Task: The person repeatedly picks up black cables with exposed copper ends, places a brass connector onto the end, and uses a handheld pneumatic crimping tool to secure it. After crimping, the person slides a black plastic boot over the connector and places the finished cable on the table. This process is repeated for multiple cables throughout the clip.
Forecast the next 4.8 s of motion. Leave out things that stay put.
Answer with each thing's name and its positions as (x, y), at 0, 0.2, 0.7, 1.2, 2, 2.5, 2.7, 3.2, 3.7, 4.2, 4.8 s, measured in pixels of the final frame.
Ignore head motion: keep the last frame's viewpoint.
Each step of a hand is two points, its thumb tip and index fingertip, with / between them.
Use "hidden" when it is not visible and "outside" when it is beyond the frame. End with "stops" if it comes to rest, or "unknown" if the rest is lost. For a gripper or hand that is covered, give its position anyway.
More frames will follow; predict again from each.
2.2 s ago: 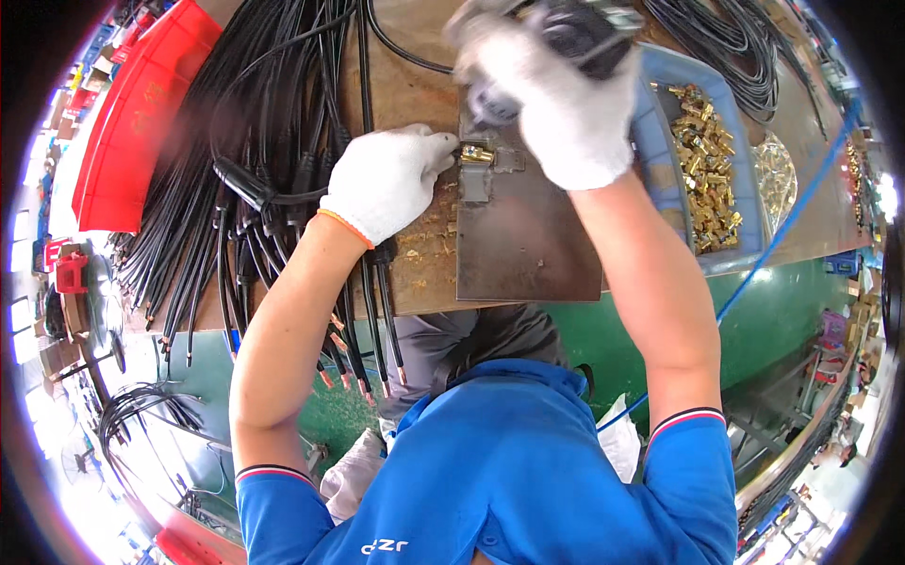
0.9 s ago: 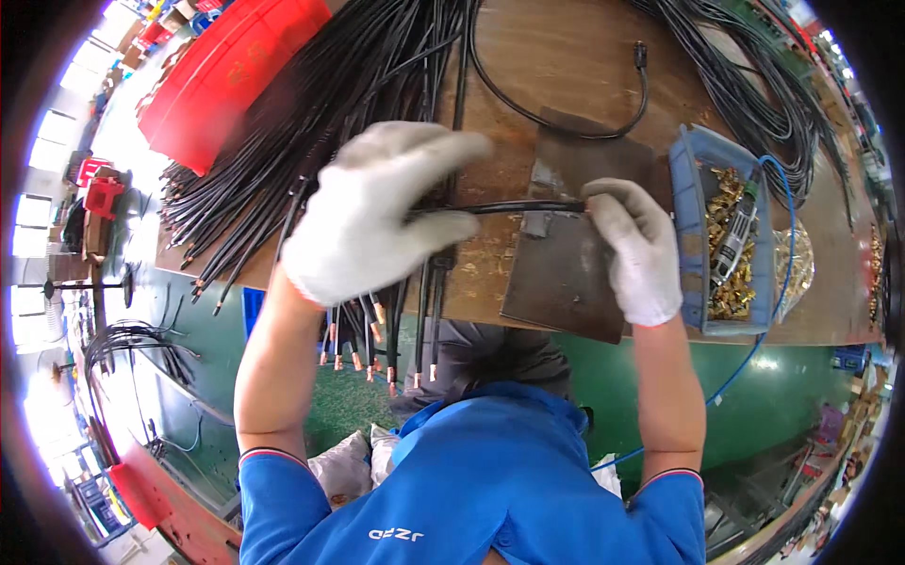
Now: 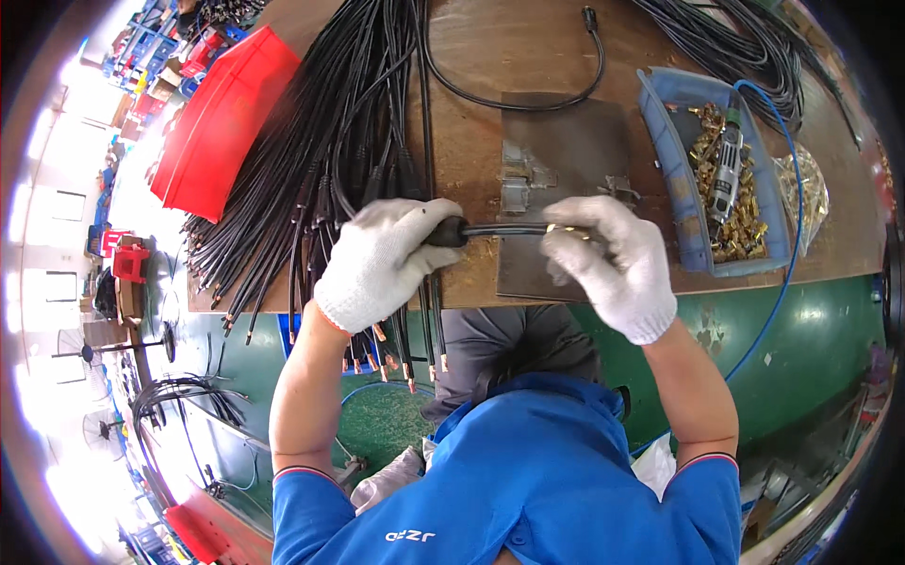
black cable with plastic boot: (445, 232) (441, 236) (459, 250) (462, 252) (508, 247) (507, 184) (503, 138) (487, 83) (494, 102) (485, 134) (523, 89)
brass connector: (568, 230) (549, 242) (540, 250) (529, 249) (551, 245) (547, 182) hidden hidden hidden (534, 130) hidden
left hand: (446, 262)/(451, 212) (455, 261)/(449, 214) (460, 277)/(453, 226) (475, 280)/(472, 233) (508, 270)/(515, 226) (501, 204)/(520, 162) (511, 159)/(492, 141) (517, 60)/(526, 87) (523, 86)/(537, 90) (432, 85)/(479, 91) (480, 143)/(523, 158)
right hand: (550, 244)/(549, 221) (541, 263)/(535, 226) (544, 272)/(549, 246) (543, 266)/(546, 243) (566, 257)/(567, 243) (520, 180)/(518, 168) (546, 117)/(526, 128) (525, 50)/(485, 75) (508, 81)/(498, 92) (570, 131)/(561, 113) (557, 64)/(554, 72)

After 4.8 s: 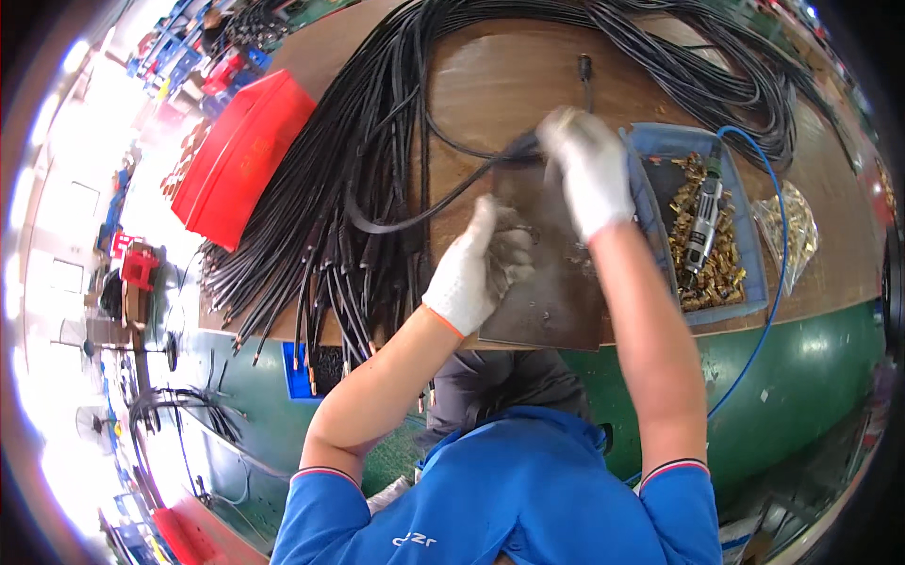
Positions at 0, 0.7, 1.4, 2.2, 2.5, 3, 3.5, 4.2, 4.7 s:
black cable with plastic boot: (520, 147) (579, 69) stops
black cable with plastic boot: hidden hidden (415, 268) (359, 239) (364, 242) (373, 239) stops
brass connector: hidden hidden hidden hidden hidden hidden (620, 207) (535, 234) (533, 233)
left hand: (476, 201)/(516, 214) (374, 248)/(385, 235) (436, 293)/(455, 284) (444, 284)/(453, 262) (462, 277)/(466, 262) (476, 268)/(479, 255) (478, 265)/(502, 240) (480, 253)/(506, 219) (482, 253)/(508, 220)
right hand: (550, 127)/(548, 133) (413, 356)/(438, 324) (427, 371)/(435, 339) (476, 286)/(489, 276) (578, 227)/(586, 229) (687, 191)/(679, 182) (620, 214)/(620, 197) (549, 222)/(528, 223) (544, 220)/(525, 223)

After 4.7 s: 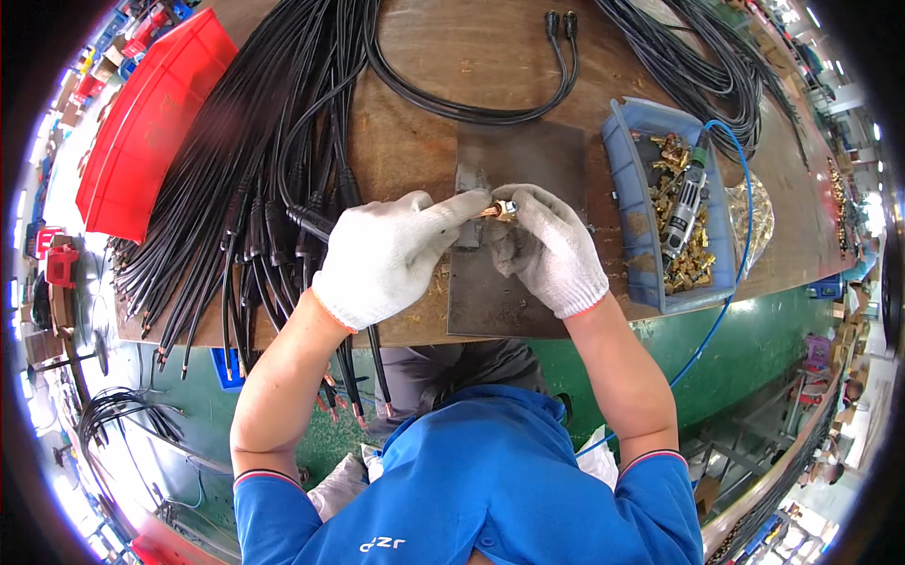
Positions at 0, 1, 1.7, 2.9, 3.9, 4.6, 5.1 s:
pneumatic tool with blue hose: (687, 205) (687, 205) (687, 205) (700, 193) (545, 122) (518, 128) (634, 105)
black cable with plastic boot: (311, 222) (310, 202) (316, 204) (334, 186) (316, 195) stops
brass connector: (505, 209) (463, 199) (466, 200) (484, 196) (477, 202) stops
left hand: (444, 234)/(479, 195) (437, 207)/(440, 194) (437, 211)/(447, 196) (440, 203)/(454, 191) (441, 205)/(451, 190) (435, 204)/(445, 195) (440, 204)/(443, 193)
right hand: (521, 196)/(493, 197) (477, 194)/(480, 183) (477, 192)/(478, 184) (689, 184)/(715, 162) (520, 112)/(537, 74) (525, 97)/(476, 97) (611, 86)/(622, 64)

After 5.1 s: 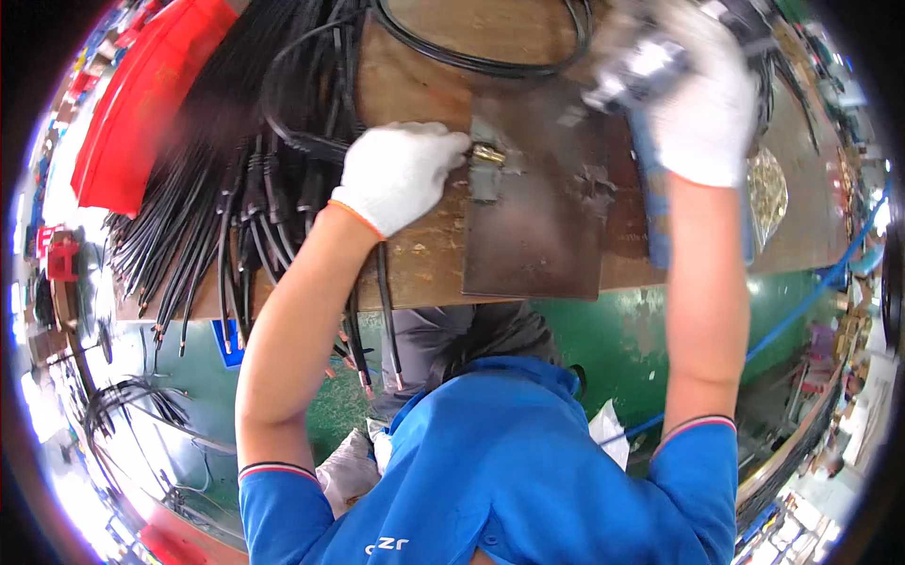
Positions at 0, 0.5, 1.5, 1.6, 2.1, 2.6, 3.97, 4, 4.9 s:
pneumatic tool with blue hose: (665, 54) (710, 162) (709, 176) stops
black cable with plastic boot: (318, 145) (316, 158) (337, 165) (383, 170) (419, 182) (410, 198) (461, 191) (463, 183) (448, 50)
brass connector: (488, 154) (502, 166) (540, 167) (558, 148) (533, 187) (531, 198) (518, 194) (518, 194) hidden
left hand: (454, 158)/(457, 148) (469, 179)/(464, 162) (478, 198)/(494, 140) (414, 196)/(423, 98) (412, 210)/(431, 153) (423, 225)/(433, 170) (475, 215)/(493, 161) (477, 209)/(496, 155) (503, 40)/(510, 57)
right hand: (638, 37)/(648, 18) (697, 132)/(706, 129) (553, 161)/(535, 149) (575, 141)/(550, 134) (539, 197)/(525, 174) (543, 221)/(541, 187) (522, 201)/(524, 182) (519, 193)/(521, 171) (508, 24)/(468, 52)

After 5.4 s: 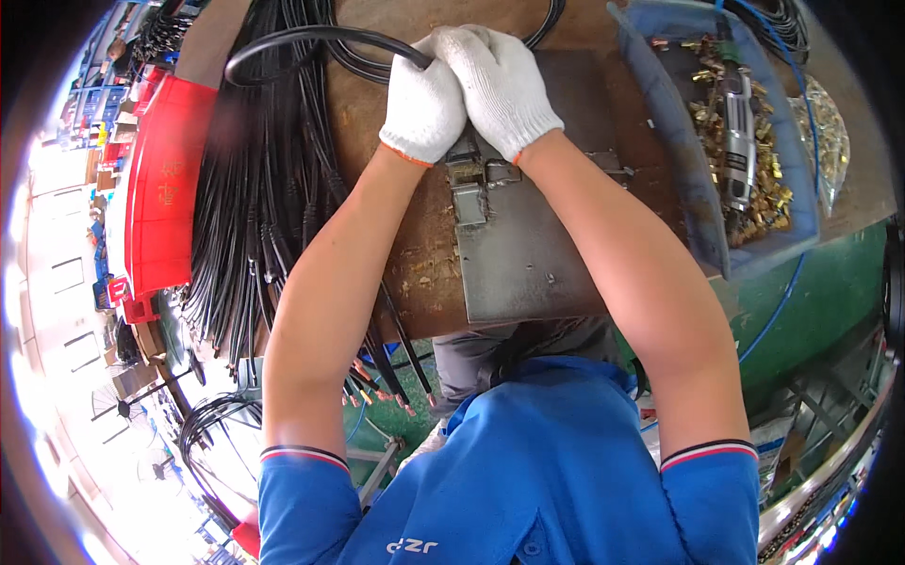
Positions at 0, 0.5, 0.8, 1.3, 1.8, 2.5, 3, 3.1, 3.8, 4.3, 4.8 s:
black cable with plastic boot: (428, 61) (442, 145) outside stops
black cable with plastic boot: hidden hidden hidden (338, 219) (325, 246) (296, 278) stops
brass connector: hidden hidden hidden hidden hidden hidden hidden hidden (521, 168) (498, 177) (495, 179)
left hand: (452, 54)/(480, 48) (353, 116)/(425, 120) (286, 197)/(341, 164) (331, 276)/(333, 256) (401, 307)/(395, 279) (429, 275)/(430, 253) (436, 246)/(450, 204) (436, 245)/(457, 199) (420, 239)/(442, 182) (424, 240)/(447, 179) (423, 244)/(453, 180)
right hand: (438, 35)/(425, 51) (466, 136)/(467, 127) outside (411, 348)/(414, 321) (447, 304)/(447, 273) (486, 255)/(498, 248) (684, 65)/(684, 64) (684, 64)/(680, 61) (549, 151)/(521, 142) (517, 160)/(493, 154) (514, 157)/(493, 157)

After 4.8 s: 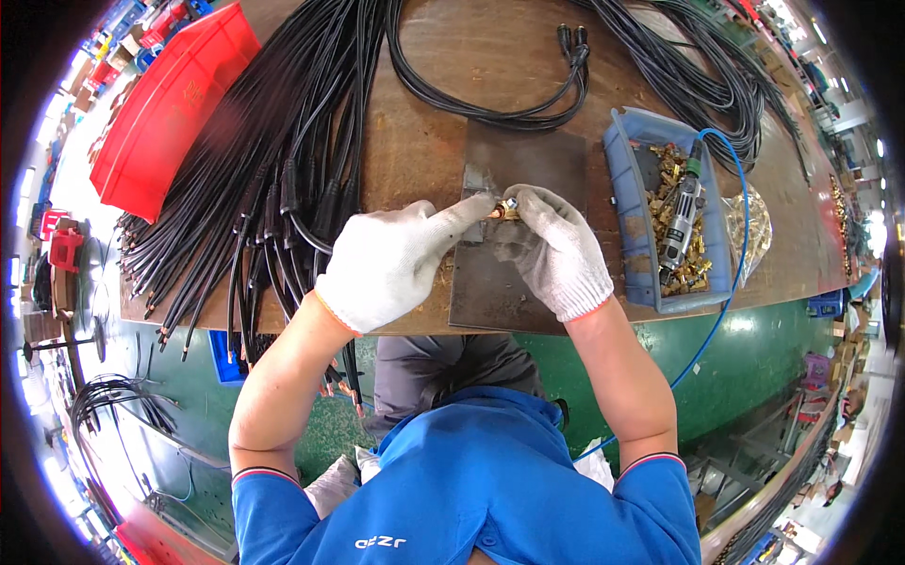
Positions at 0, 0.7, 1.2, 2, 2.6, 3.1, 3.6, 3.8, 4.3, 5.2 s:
pneumatic tool with blue hose: (683, 212) (683, 212) (683, 212) (690, 200) (643, 140) (553, 116) (517, 122) (514, 127) (517, 134) (696, 205)
black cable with plastic boot: (307, 234) (309, 232) (302, 213) (308, 209) (305, 209) (302, 213) (303, 211) (304, 210) (305, 207) (305, 226)
brass connector: (506, 208) (489, 216) (474, 191) (484, 198) (480, 198) (482, 202) (481, 203) (481, 203) (480, 200) (494, 221)
left hand: (434, 242)/(480, 197) (456, 234)/(461, 213) (447, 196)/(452, 182) (448, 202)/(456, 191) (448, 200)/(454, 187) (448, 204)/(454, 193) (445, 200)/(458, 187) (446, 200)/(459, 187) (451, 199)/(454, 187) (456, 231)/(457, 214)
right hand: (530, 193)/(506, 192) (502, 204)/(493, 200) (486, 188)/(491, 182) (677, 206)/(709, 176) (683, 86)/(663, 79) (525, 123)/(523, 87) (479, 137)/(493, 112) (509, 113)/(493, 110) (466, 146)/(465, 118) (687, 176)/(698, 181)

